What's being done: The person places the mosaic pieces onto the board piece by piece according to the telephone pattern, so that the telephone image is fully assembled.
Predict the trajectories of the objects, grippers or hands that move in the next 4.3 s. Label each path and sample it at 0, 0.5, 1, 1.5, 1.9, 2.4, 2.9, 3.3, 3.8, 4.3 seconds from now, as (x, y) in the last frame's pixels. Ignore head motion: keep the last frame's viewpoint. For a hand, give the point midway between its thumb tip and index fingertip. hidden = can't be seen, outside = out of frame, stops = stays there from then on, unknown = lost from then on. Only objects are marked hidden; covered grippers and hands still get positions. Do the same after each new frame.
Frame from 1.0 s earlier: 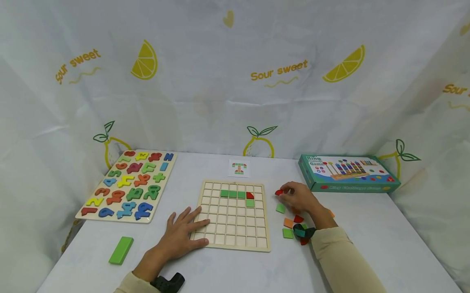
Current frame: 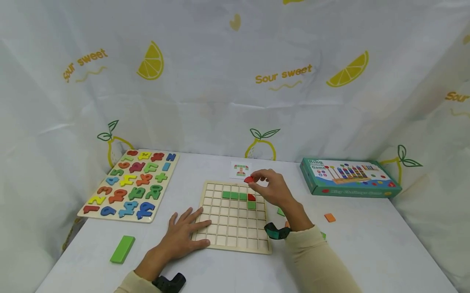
red quarter-circle mosaic piece: (249, 180) (230, 185) (226, 190) (221, 191) (217, 193) stops
right hand: (255, 182) (237, 187) (232, 192) (226, 193) (223, 194) (223, 195) (235, 184) (260, 186) (284, 198) (287, 211)

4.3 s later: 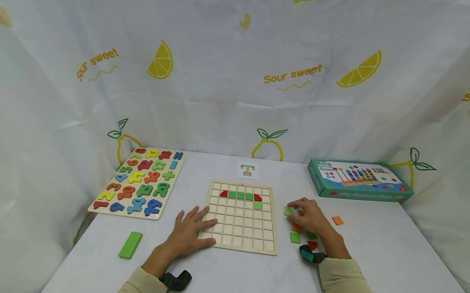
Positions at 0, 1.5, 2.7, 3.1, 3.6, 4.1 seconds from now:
green square mosaic piece: (289, 212) (242, 187) (222, 200) stops
right hand: (294, 212) (246, 190) (226, 200) (231, 195) (262, 190) (305, 192)

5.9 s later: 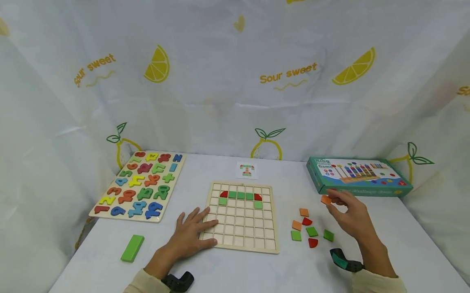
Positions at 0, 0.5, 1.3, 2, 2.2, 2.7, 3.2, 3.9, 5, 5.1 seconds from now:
orange square mosaic piece: (326, 199) (295, 191) (247, 195) (241, 202) stops
orange square mosaic piece: (304, 212) (304, 212) (304, 212) (304, 212) (304, 212) (304, 212) (304, 212) (304, 212) (309, 199) (307, 196)
right hand: (333, 199) (302, 191) (251, 194) (245, 201) (246, 200) (264, 190) (297, 192) (311, 205) (313, 201) (313, 199)

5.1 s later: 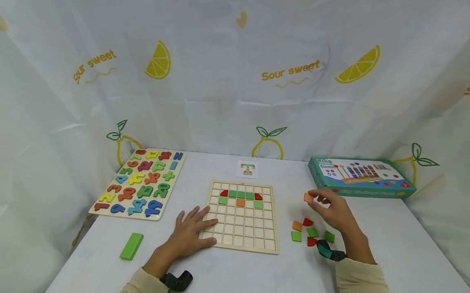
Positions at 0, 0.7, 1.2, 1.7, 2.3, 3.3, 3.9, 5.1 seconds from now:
orange square mosaic piece: (308, 197) (282, 192) (250, 195) (241, 205) (240, 210) stops
orange square mosaic piece: (297, 226) (297, 226) (297, 226) (297, 226) (297, 226) (297, 226) (297, 226) (298, 213)
right hand: (314, 199) (286, 194) (255, 197) (246, 207) (244, 212) (285, 200) (304, 214) (301, 215)

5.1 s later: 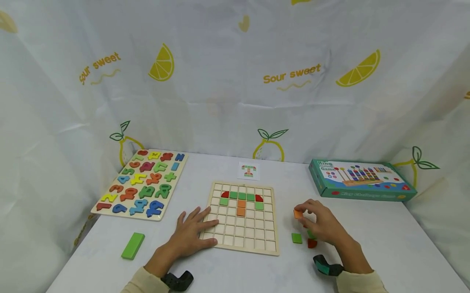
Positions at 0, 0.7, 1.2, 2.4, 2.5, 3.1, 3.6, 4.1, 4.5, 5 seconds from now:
orange square mosaic piece: (298, 214) (272, 208) (250, 207) (240, 220) stops
right hand: (302, 217) (276, 210) (253, 211) (244, 221) (245, 219) (269, 208) (302, 211) (309, 220) (309, 226) (308, 225)

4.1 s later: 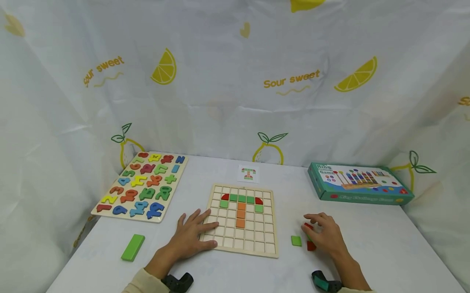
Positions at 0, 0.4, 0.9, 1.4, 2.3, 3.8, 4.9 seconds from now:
red quarter-circle mosaic piece: (308, 226) (307, 226) (305, 225) (304, 217) (269, 213) (250, 224) (249, 225)
right hand: (309, 222) (308, 228) (307, 227) (306, 218) (270, 215) (253, 225) (313, 231)

